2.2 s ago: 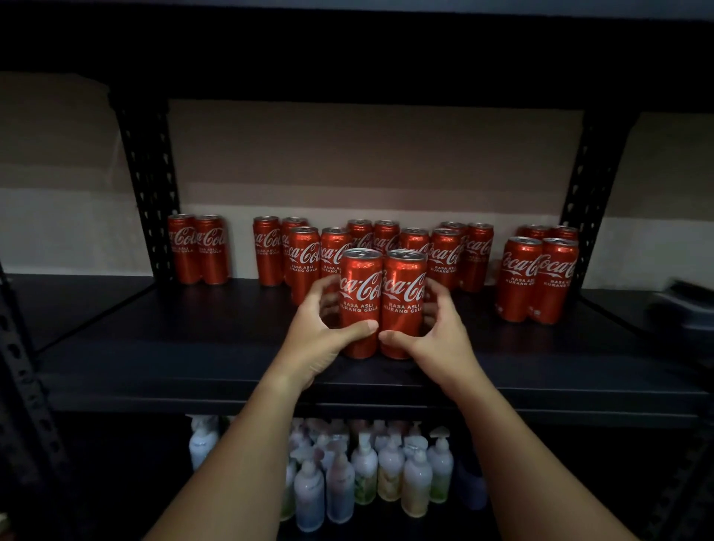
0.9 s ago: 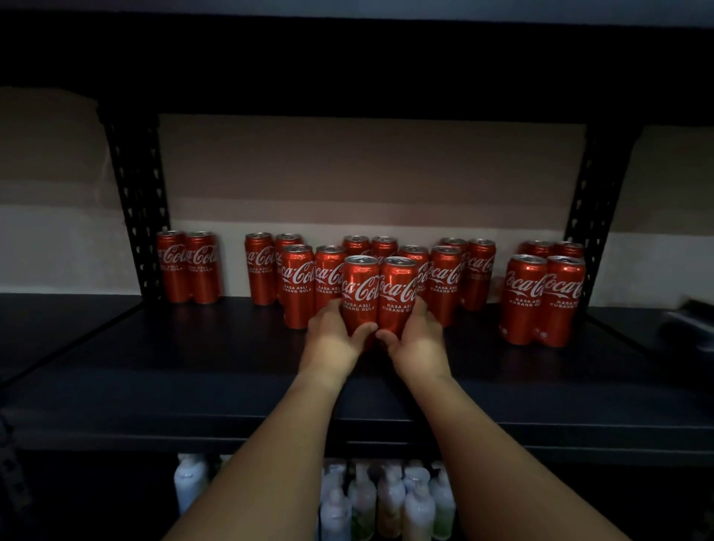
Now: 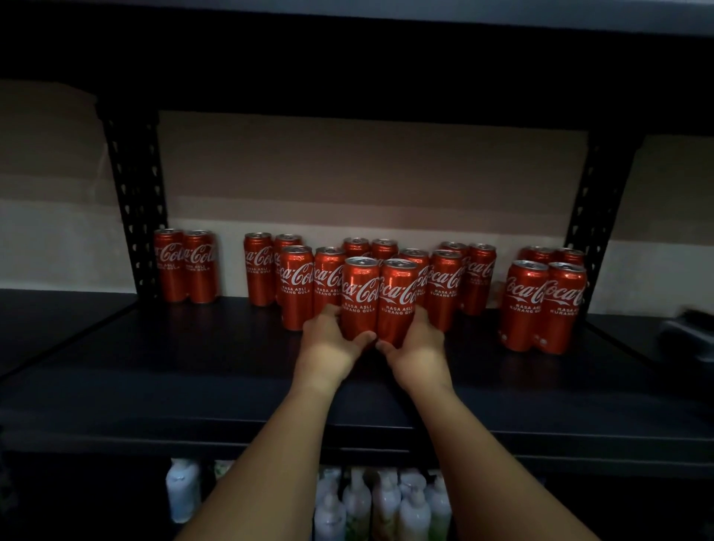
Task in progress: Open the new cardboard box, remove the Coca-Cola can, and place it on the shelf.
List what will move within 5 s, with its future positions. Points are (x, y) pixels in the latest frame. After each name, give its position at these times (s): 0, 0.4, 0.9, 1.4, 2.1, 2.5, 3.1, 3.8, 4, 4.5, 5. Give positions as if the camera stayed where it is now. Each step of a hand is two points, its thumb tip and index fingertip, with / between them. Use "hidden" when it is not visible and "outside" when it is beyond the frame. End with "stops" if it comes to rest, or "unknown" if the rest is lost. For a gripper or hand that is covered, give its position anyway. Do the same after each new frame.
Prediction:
red Coca-Cola can: hidden hidden hidden outside outside outside outside outside outside (215, 469) (210, 362)
red Coca-Cola can: hidden hidden hidden outside outside outside outside outside outside outside (255, 380)
left hand: (374, 334)/(351, 313) (378, 339)/(348, 318) (383, 422)/(389, 423) outside outside outside outside outside outside (269, 452)/(214, 371) (251, 345)/(206, 285)
right hand: (380, 341)/(407, 309) (379, 343)/(411, 309) (394, 421)/(416, 382) outside outside outside outside outside outside (273, 449)/(352, 370) (254, 353)/(318, 300)

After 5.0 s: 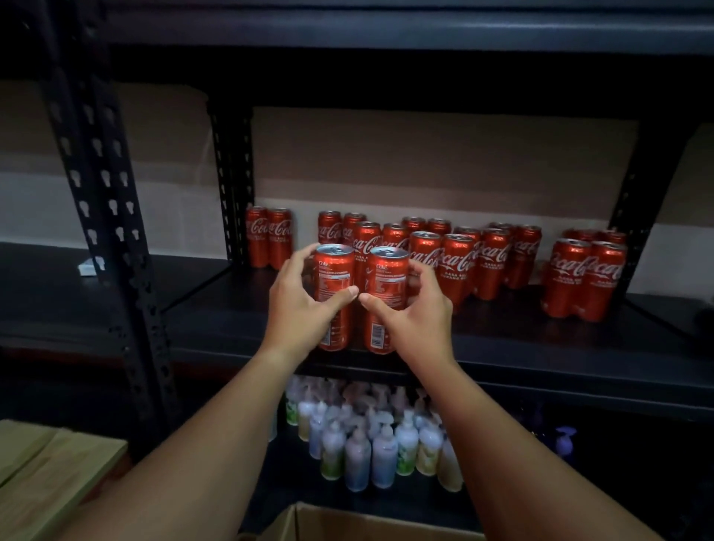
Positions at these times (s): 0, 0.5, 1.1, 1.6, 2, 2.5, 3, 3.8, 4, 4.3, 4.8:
red Coca-Cola can: (334, 297) (328, 279) (330, 276) (331, 277) (331, 277) (331, 276) (332, 276) (333, 276) (333, 276) (332, 276) (307, 262)
red Coca-Cola can: (385, 299) (371, 281) (373, 277) (374, 278) (373, 277) (370, 277) (372, 277) (372, 277) (371, 277) (369, 276) (335, 261)
left hand: (357, 289)/(324, 245) (347, 285)/(313, 237) (348, 292)/(312, 258) (341, 289)/(318, 260) (340, 293)/(317, 264) (345, 292)/(316, 267) (351, 294)/(317, 264) (346, 298)/(318, 264) (352, 299)/(318, 263) (352, 298)/(318, 264) (321, 286)/(298, 265)
right hand: (361, 294)/(401, 260) (348, 293)/(388, 264) (348, 307)/(387, 278) (359, 307)/(388, 275) (355, 311)/(389, 277) (350, 312)/(388, 273) (352, 312)/(391, 272) (358, 312)/(388, 270) (359, 312)/(387, 266) (354, 309)/(388, 264) (331, 293)/(350, 263)

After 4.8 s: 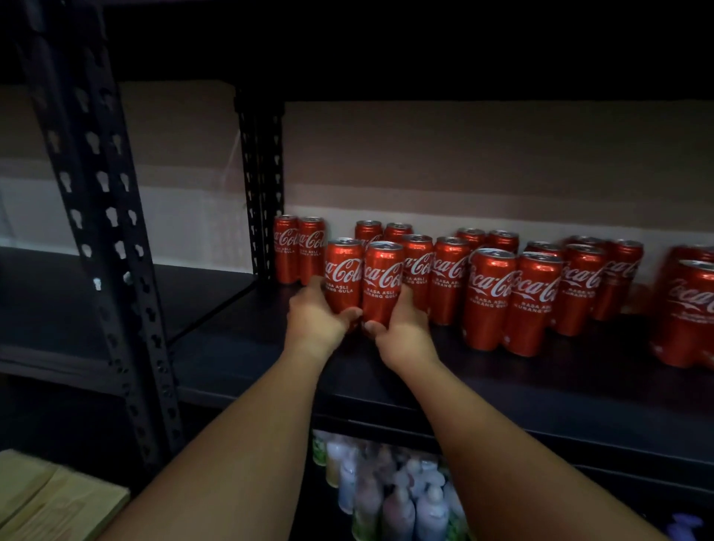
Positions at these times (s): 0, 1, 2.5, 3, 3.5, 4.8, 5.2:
red Coca-Cola can: (344, 283) (322, 265) hidden hidden hidden (328, 268) (328, 268)
red Coca-Cola can: (382, 287) (352, 268) hidden hidden hidden (360, 270) (360, 270)
red Coca-Cola can: hidden hidden outside outside outside (472, 353) (455, 339)
red Coca-Cola can: hidden hidden outside outside outside (574, 361) (543, 344)
left hand: (359, 313)/(332, 285) (342, 302)/(313, 286) outside outside outside (514, 317)/(454, 251) (490, 312)/(439, 255)
right hand: (372, 322)/(395, 285) (336, 300)/(369, 275) outside outside outside (526, 328)/(604, 269) (501, 318)/(573, 275)

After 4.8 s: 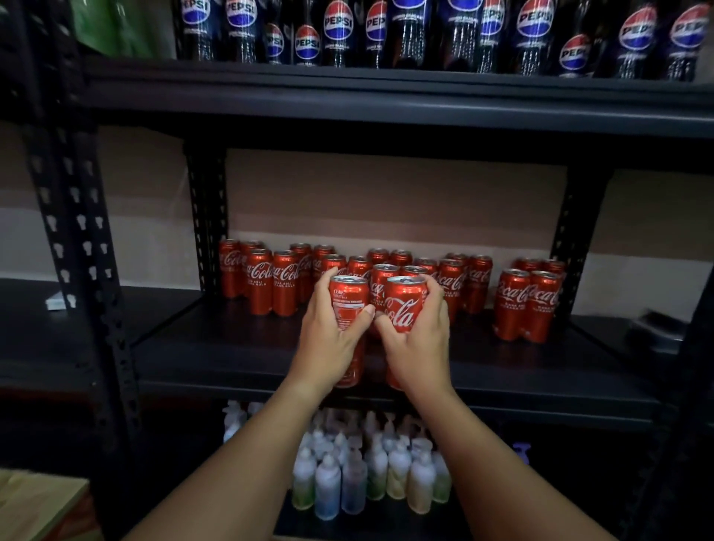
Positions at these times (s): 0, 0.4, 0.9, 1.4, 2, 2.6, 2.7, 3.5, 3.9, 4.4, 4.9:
red Coca-Cola can: (348, 330) (346, 325) (346, 316) (344, 316) (346, 317) (349, 316) (349, 317) (355, 316) (356, 316) (353, 316) (279, 307)
red Coca-Cola can: (404, 330) (400, 325) (398, 319) (398, 320) (399, 320) (402, 319) (402, 320) (405, 320) (405, 320) (391, 319) (331, 309)
left hand: (370, 306)/(338, 268) (367, 306)/(336, 270) (366, 315)/(328, 275) (371, 324)/(327, 289) (370, 327)/(332, 293) (372, 330)/(332, 296) (371, 330)/(333, 297) (366, 339)/(340, 300) (374, 339)/(344, 302) (370, 339)/(342, 309) (298, 330)/(271, 299)
right hand: (377, 313)/(420, 276) (375, 310)/(417, 280) (370, 308)/(423, 283) (374, 341)/(417, 298) (369, 338)/(413, 303) (372, 340)/(416, 304) (375, 342)/(416, 305) (385, 346)/(419, 306) (382, 340)/(419, 305) (371, 339)/(407, 304) (314, 330)/(346, 299)

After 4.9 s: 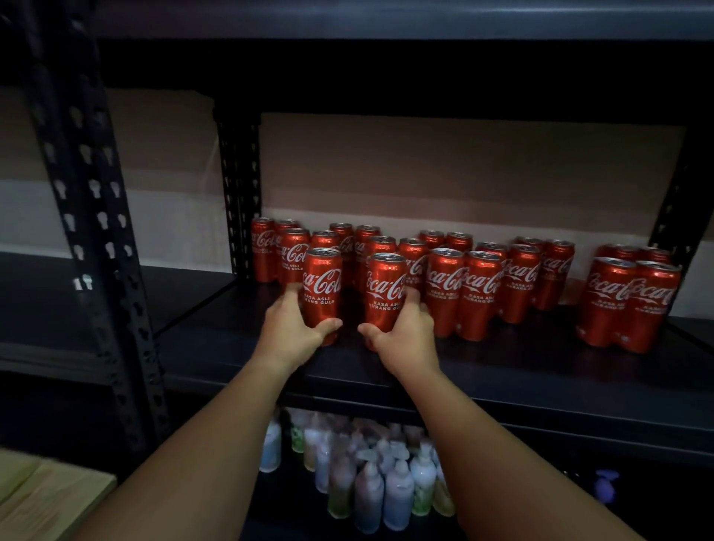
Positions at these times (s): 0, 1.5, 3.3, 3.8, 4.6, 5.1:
red Coca-Cola can: (384, 300) (364, 283) stops
red Coca-Cola can: hidden hidden hidden hidden outside (399, 480)
red Coca-Cola can: hidden hidden outside outside outside (467, 468)
left hand: (343, 324)/(312, 286) (318, 312)/(302, 296) unknown
right hand: (362, 325)/(400, 288) (359, 337)/(391, 299) outside outside outside (454, 461)/(484, 393)

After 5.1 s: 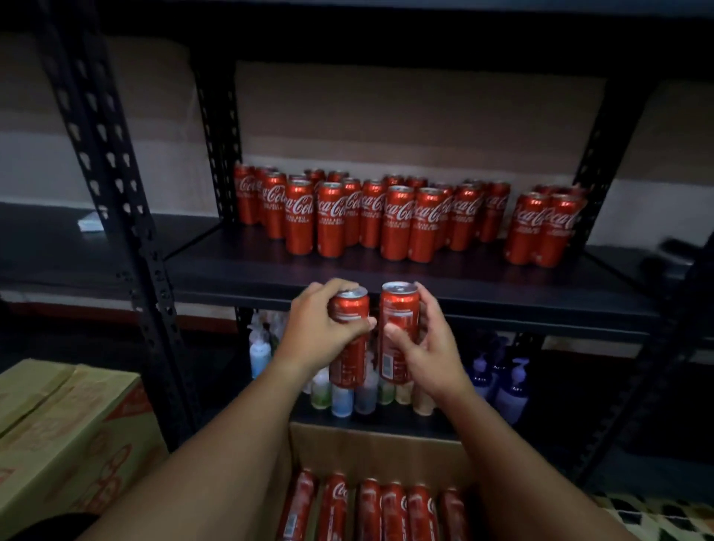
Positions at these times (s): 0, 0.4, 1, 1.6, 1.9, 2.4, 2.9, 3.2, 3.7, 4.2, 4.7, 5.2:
red Coca-Cola can: (349, 337) (375, 255) (384, 244) (381, 238) (380, 239) (378, 239) (381, 238) (381, 239) (382, 238) (383, 238) (383, 238) (396, 238)
red Coca-Cola can: (398, 332) (423, 256) (425, 246) (425, 243) (425, 244) (428, 243) (429, 241) stops
left hand: (375, 322)/(364, 292) (401, 236)/(387, 206) (409, 231)/(388, 194) (401, 250)/(362, 209) (397, 257)/(370, 231) (400, 257)/(372, 233) (400, 255)/(371, 228) (390, 258)/(369, 233) (396, 259)/(369, 234) (397, 259)/(369, 234) (395, 256)/(370, 234) (405, 262)/(383, 244)
right hand: (389, 328)/(413, 285) (411, 247)/(442, 203) (414, 238)/(446, 202) (402, 262)/(443, 218) (405, 266)/(439, 227) (399, 266)/(438, 230) (398, 265)/(444, 223) (409, 272)/(444, 230) (408, 270)/(445, 226) (406, 268)/(448, 225) (410, 262)/(454, 224) (412, 265)/(448, 231)

